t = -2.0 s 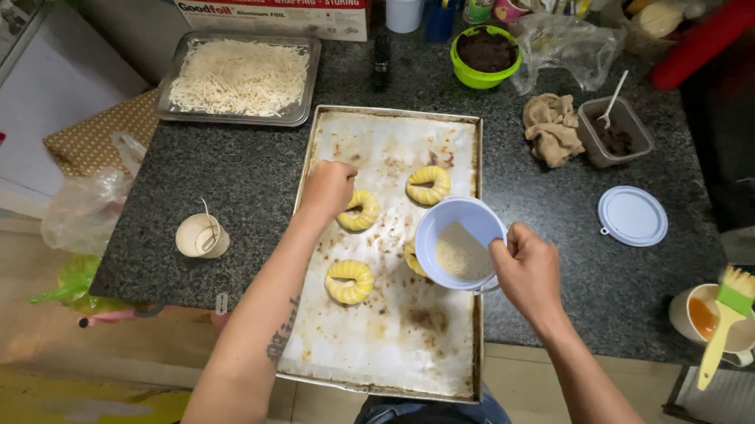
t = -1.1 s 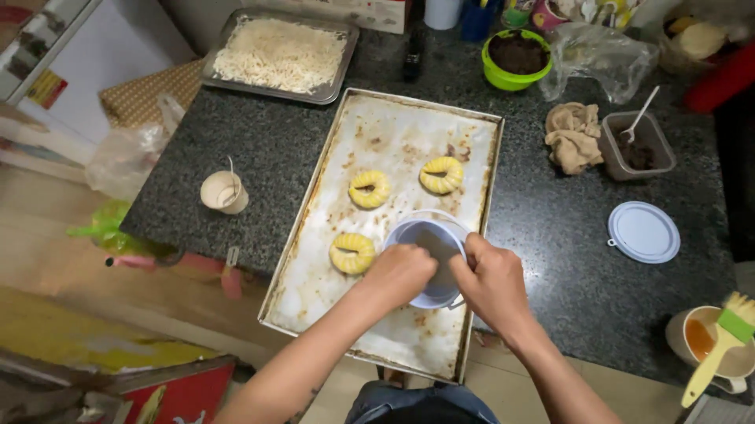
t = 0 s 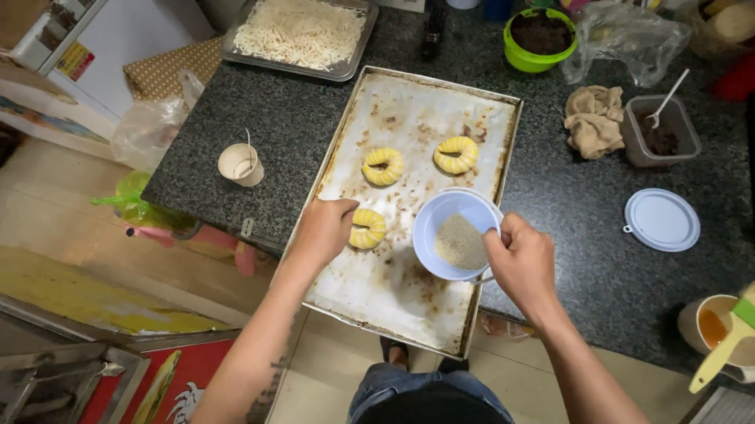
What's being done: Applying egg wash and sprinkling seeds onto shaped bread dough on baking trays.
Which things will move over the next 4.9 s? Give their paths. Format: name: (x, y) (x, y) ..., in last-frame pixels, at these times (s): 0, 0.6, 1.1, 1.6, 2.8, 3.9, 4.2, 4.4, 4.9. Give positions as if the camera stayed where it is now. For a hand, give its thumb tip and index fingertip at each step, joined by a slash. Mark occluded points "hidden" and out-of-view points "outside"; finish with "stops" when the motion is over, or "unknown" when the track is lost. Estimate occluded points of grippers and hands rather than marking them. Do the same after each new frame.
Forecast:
small light blue bucket of seeds: (458, 236) (460, 240) (470, 252) (494, 282) (577, 267) (583, 257) (574, 221) (564, 203) (556, 196)
left hand: (350, 214)/(360, 209) (358, 221)/(370, 217) (429, 252)/(448, 242) (481, 290)/(477, 299) (431, 189)/(440, 188) (521, 263)/(528, 259) (459, 147)/(468, 137) (448, 136)/(453, 130) (448, 135)/(457, 135)
right hand: (492, 236)/(504, 252) (497, 240)/(510, 260) (499, 251)/(513, 268) (514, 281)/(528, 297) (581, 275)/(591, 296) (561, 263)/(576, 277) (566, 242)/(581, 259) (566, 238)/(579, 256) (561, 237)/(573, 254)

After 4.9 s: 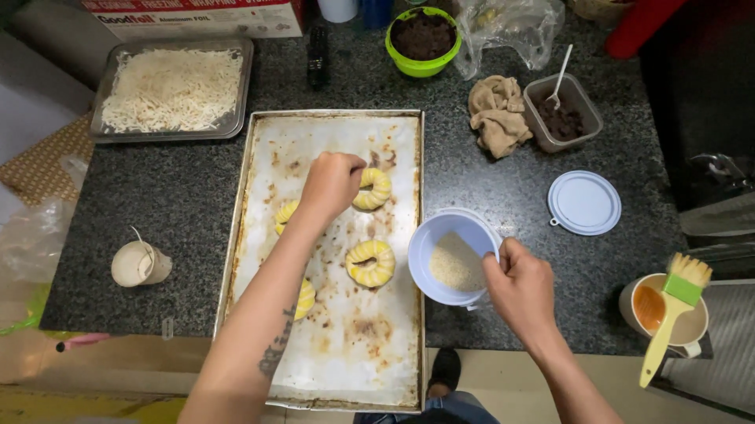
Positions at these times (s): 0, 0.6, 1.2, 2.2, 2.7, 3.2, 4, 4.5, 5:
small light blue bucket of seeds: (454, 258) (472, 256) (477, 258) (598, 178) (605, 175) stops
baking tray with four yellow dough rings: (327, 254) (327, 254) (327, 254) (327, 254) (327, 254) (327, 254) (327, 269) outside outside
left hand: (357, 172)/(367, 169) (357, 156)/(368, 153) (396, 179)/(409, 168) (422, 277)/(426, 267) (294, 321)/(297, 312) (215, 353)/(206, 352) (217, 348)/(228, 333) unknown
right hand: (489, 262)/(504, 278) (508, 261)/(522, 280) (513, 263)/(526, 282) (622, 193)/(615, 198) (644, 175)/(637, 202) (468, 280)/(472, 282) (442, 385)/(434, 364) outside outside

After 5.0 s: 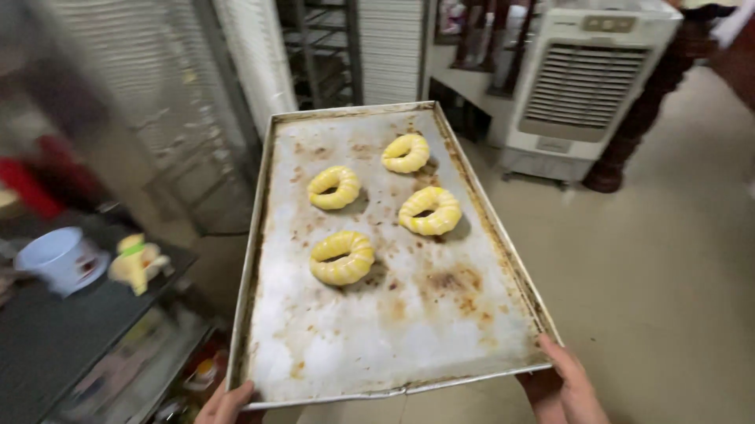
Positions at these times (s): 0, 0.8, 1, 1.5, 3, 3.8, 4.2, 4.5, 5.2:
baking tray with four yellow dough rings: (380, 241) (367, 133) (361, 109) (362, 36) (347, 18) (339, 24) (353, 1) stops
left hand: (244, 391)/(244, 374) (278, 259)/(284, 250) (284, 235)/(291, 233) (313, 162)/(316, 163) (301, 93)/(303, 95) (282, 96)/(278, 113) (310, 92)/(312, 102) (251, 44)/(250, 45) outside
right hand: (546, 342)/(521, 331) (489, 210)/(474, 209) (464, 176)/(450, 176) (427, 89)/(416, 95) (354, 64)/(353, 71) (347, 52)/(343, 72) (347, 71)/(343, 82) (332, 53)/(326, 62) (336, 49)/(329, 59)

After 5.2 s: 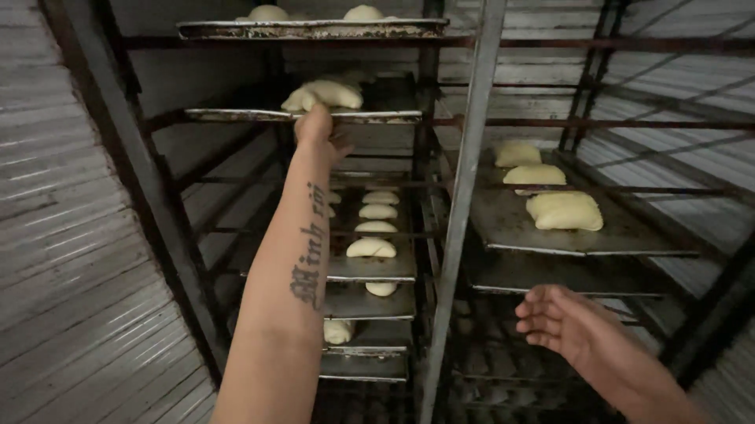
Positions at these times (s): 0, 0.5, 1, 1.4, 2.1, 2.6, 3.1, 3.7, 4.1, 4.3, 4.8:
baking tray with three crab-shaped doughs: (313, 104) (301, 128) (271, 203) hidden hidden hidden hidden hidden outside outside outside
left hand: (319, 107)/(336, 112) (311, 140)/(304, 127) (270, 186)/(269, 172) outside unknown
right hand: (558, 290)/(525, 300) (564, 296)/(527, 314) (571, 197)/(536, 213) (422, 237)/(399, 247) outside outside outside outside outside outside outside

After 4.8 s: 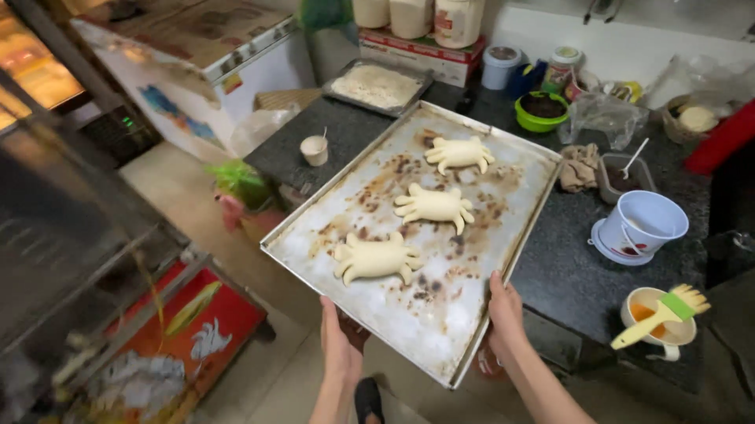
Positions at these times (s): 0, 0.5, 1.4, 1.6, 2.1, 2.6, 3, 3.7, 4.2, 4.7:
baking tray with three crab-shaped doughs: (422, 226) (430, 226) (450, 230) (458, 227) stops
small razor blade: (306, 188) (306, 188) (306, 188) (306, 188) (306, 188) (306, 188) (308, 192) (374, 159) hidden hidden
left hand: (322, 302)/(349, 290) (343, 260)/(338, 241) (356, 196)/(347, 208) (358, 196)/(357, 206) (321, 202)/(318, 203) (300, 219)/(304, 225) (308, 218)/(311, 223) (377, 192)/(373, 195) (379, 193)/(379, 194) (375, 214)/(374, 213)
right hand: (497, 276)/(483, 282) (470, 292)/(449, 302) (586, 272)/(603, 280) (577, 267)/(602, 274) (551, 221)/(578, 217) (454, 175)/(460, 170) (462, 191)/(467, 189) (480, 206)/(481, 207) stops

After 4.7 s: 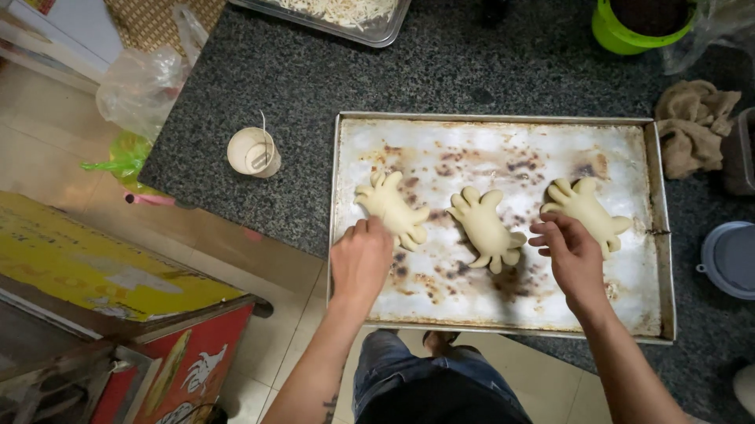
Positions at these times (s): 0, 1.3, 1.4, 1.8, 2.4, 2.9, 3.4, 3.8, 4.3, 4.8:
baking tray with three crab-shaped doughs: (498, 224) (498, 224) (498, 224) (498, 224) (492, 215) (479, 221) (466, 220) (464, 220) (460, 217) (501, 217)
small razor blade: hidden hidden hidden hidden (556, 253) hidden hidden hidden hidden (381, 245)
left hand: (378, 234)/(375, 233) (494, 223)/(490, 221) (494, 223)/(489, 222) (491, 261)/(487, 259) (529, 262)/(523, 267) (601, 218)/(592, 220) (599, 209)/(597, 211) (600, 246)/(596, 244) (587, 269)/(580, 268) (365, 257)/(364, 257)
right hand: (548, 222)/(543, 216) (628, 255)/(618, 247) (628, 256)/(618, 248) (629, 265)/(619, 257) (689, 267)/(688, 257) (671, 300)/(694, 273) (668, 298)/(683, 276) (670, 299)/(685, 277) (673, 292)/(685, 273) (652, 239)/(667, 211)

